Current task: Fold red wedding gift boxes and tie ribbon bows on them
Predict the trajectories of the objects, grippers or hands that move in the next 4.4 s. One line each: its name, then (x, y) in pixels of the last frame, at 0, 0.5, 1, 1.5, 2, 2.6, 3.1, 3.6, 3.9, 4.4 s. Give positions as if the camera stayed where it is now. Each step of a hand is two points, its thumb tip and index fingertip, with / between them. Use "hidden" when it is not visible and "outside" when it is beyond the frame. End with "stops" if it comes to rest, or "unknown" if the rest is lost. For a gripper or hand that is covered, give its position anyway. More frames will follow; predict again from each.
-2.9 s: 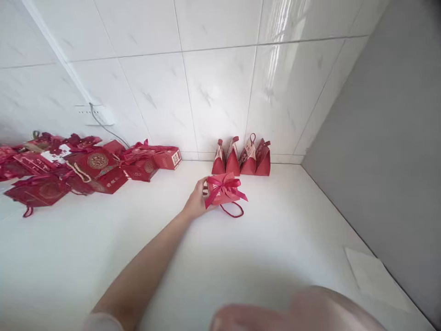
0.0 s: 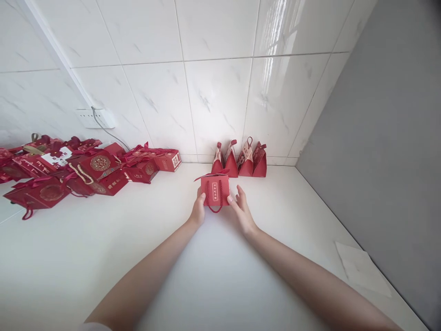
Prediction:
left hand: (204, 191)/(210, 184) (214, 197)/(209, 182) (205, 189)/(217, 188) (206, 189)/(215, 188) (207, 189)/(214, 187) (200, 187)/(213, 187) (202, 187)/(221, 194) (206, 186)/(226, 196) stops
right hand: (230, 194)/(237, 182) (230, 200)/(235, 186) (229, 200)/(232, 182) (229, 199)/(232, 183) (228, 200)/(232, 184) (230, 203)/(233, 185) (227, 205)/(234, 183) stops

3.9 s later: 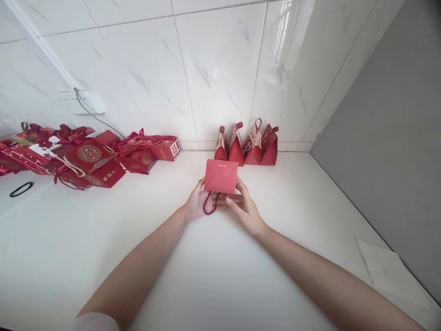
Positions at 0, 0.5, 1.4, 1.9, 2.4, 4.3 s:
red gift box with ribbon bow and cord handles: (221, 177) (221, 178) (220, 178) (220, 176) (223, 183) (228, 185)
left hand: (207, 177)/(228, 188) (207, 179)/(228, 186) (206, 178)/(227, 187) (203, 177)/(226, 181) (215, 194)/(225, 188) (229, 205)/(214, 174)
right hand: (229, 199)/(236, 174) (228, 200)/(235, 175) (227, 201)/(234, 176) (235, 197)/(230, 180) (249, 186)/(229, 182) (253, 181)/(239, 176)

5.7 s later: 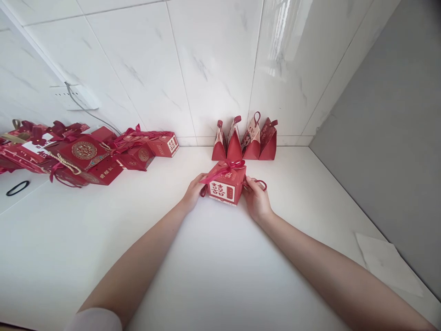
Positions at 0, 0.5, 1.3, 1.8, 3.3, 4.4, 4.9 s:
red gift box with ribbon bow and cord handles: (226, 183) (220, 179) (219, 181) (220, 183) (216, 181) (211, 175) (195, 167)
left hand: (207, 177)/(212, 178) (186, 167)/(187, 172) (197, 180)/(196, 167) (193, 174)/(198, 165) (201, 180)/(200, 168) (194, 172)/(207, 170) (187, 171)/(208, 171)
right hand: (248, 177)/(250, 185) (262, 168)/(261, 182) (252, 174)/(254, 167) (238, 183)/(242, 174) (227, 200)/(233, 169) (230, 201)/(227, 183) (230, 199)/(226, 198)

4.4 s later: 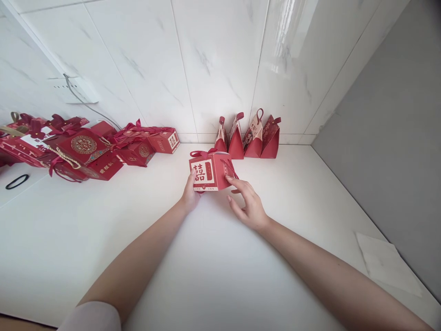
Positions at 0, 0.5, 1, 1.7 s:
red gift box with ribbon bow and cord handles: (212, 172) (196, 164) (217, 191) (213, 209)
left hand: (195, 168)/(207, 167) (187, 168)/(209, 168) (200, 180)/(211, 181) (194, 169)/(196, 166)
right hand: (231, 199)/(229, 180) (231, 197)/(226, 196) (238, 185)/(236, 186) (253, 172)/(241, 175)

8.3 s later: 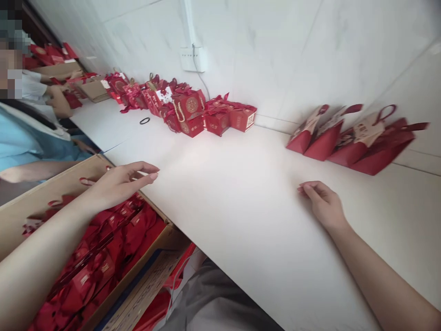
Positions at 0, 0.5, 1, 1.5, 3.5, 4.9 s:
red floral triangular gift box: (386, 150) (386, 150) (386, 150) (402, 178) (295, 155) (298, 157)
left hand: (159, 177)/(159, 172) (274, 163)/(271, 153) (277, 153)/(271, 144) (292, 151)/(292, 146) (289, 147)/(291, 146) (290, 144)/(294, 147)
right hand: (304, 185)/(301, 188) (316, 169)/(316, 168) (391, 130)/(422, 126) outside (315, 162)/(314, 153) (322, 169)/(324, 148)

